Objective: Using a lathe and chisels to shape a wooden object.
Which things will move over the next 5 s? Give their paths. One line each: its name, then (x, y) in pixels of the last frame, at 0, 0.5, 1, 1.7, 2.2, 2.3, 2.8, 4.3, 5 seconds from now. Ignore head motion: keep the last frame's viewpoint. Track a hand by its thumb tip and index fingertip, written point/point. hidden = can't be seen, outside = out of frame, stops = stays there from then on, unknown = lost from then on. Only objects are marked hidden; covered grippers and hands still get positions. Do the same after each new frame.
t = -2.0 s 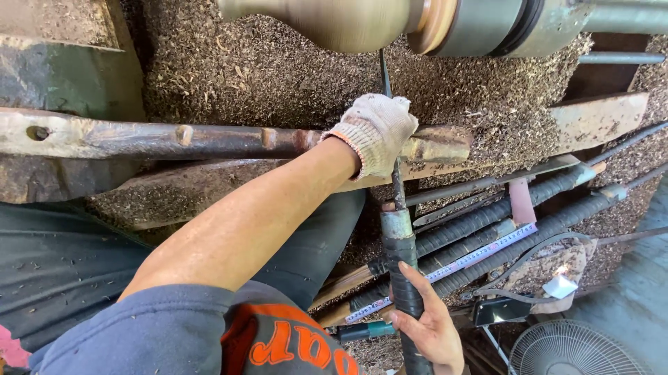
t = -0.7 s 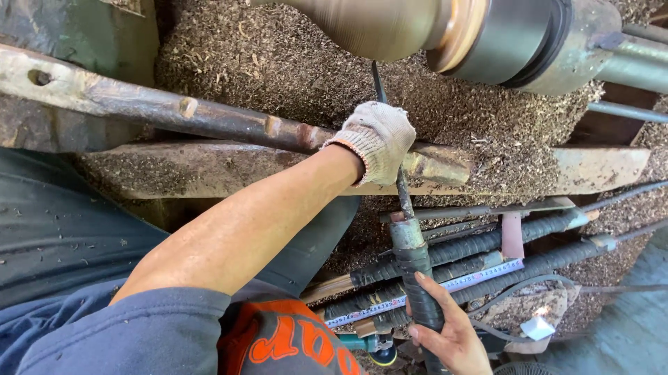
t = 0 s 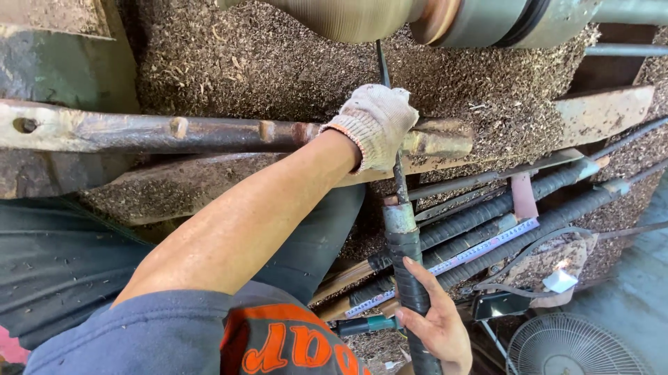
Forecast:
long turning chisel with black wrapped handle: (399, 217) (392, 222) (425, 215) (413, 218) (406, 218) (404, 218) (401, 219) (399, 217) (416, 255)
left hand: (385, 160)/(393, 130) (405, 113)/(383, 89) (389, 134)/(395, 110) (387, 137)/(395, 110) (385, 142)/(394, 111) (383, 145)/(392, 112) (379, 141)/(394, 108) (379, 143)/(395, 111) (376, 102)/(413, 68)
right hand: (396, 315)/(406, 264) (394, 320)/(404, 269) (449, 321)/(444, 266) (422, 318)/(423, 268) (408, 316)/(416, 268) (406, 315)/(414, 269) (403, 317)/(411, 268) (402, 315)/(410, 264) (420, 322)/(412, 309)

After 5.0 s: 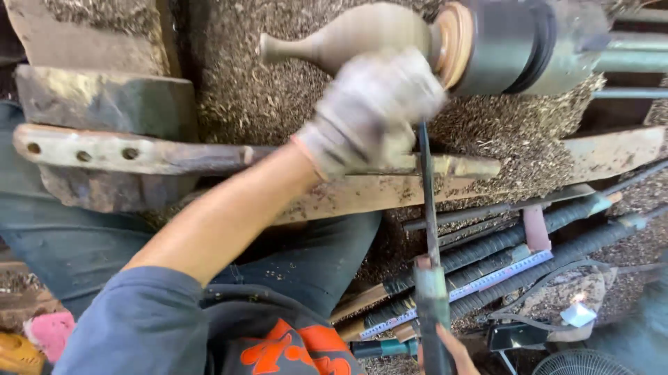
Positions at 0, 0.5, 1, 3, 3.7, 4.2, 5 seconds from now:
long turning chisel with black wrapped handle: (431, 273) (421, 298) (421, 324) hidden outside stops
tool rest bar on a wooden block: (188, 158) (188, 158) (188, 158) (274, 120) outside outside outside
small piece of sandpaper: hidden hidden hidden hidden hidden (367, 131) (90, 276)
left hand: (391, 125)/(425, 95) (341, 80)/(338, 55) (334, 71)/(337, 49) (309, 148)/(342, 116) outside outside (37, 293)/(133, 243)
right hand: (437, 342)/(428, 329) (423, 371)/(428, 343) (422, 369)/(409, 351) outside (376, 136)/(390, 118) (356, 134)/(370, 127) (75, 290)/(83, 292)

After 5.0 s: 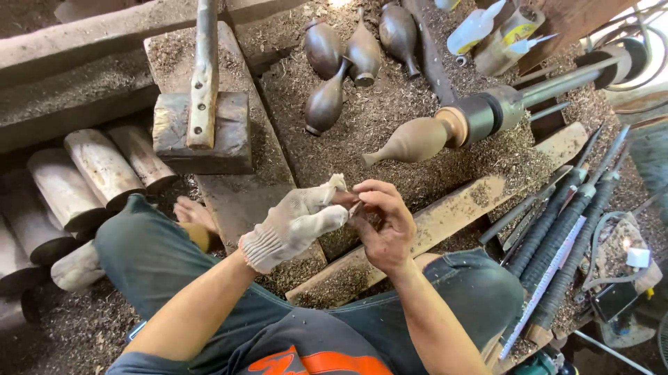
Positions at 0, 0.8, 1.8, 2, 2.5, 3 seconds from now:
small piece of sandpaper: (353, 205) (346, 126) (347, 124) (348, 125) (351, 131) (355, 137)
left hand: (340, 216)/(354, 201) (332, 118)/(343, 129) (336, 118)/(349, 131) (338, 121)/(351, 135) (346, 132)/(346, 137) (339, 128)/(340, 136)
right hand: (347, 216)/(362, 196) (365, 124)/(357, 117) (355, 129)/(352, 120) (354, 128)/(354, 121) (358, 138)/(351, 124) (362, 140)/(356, 138)

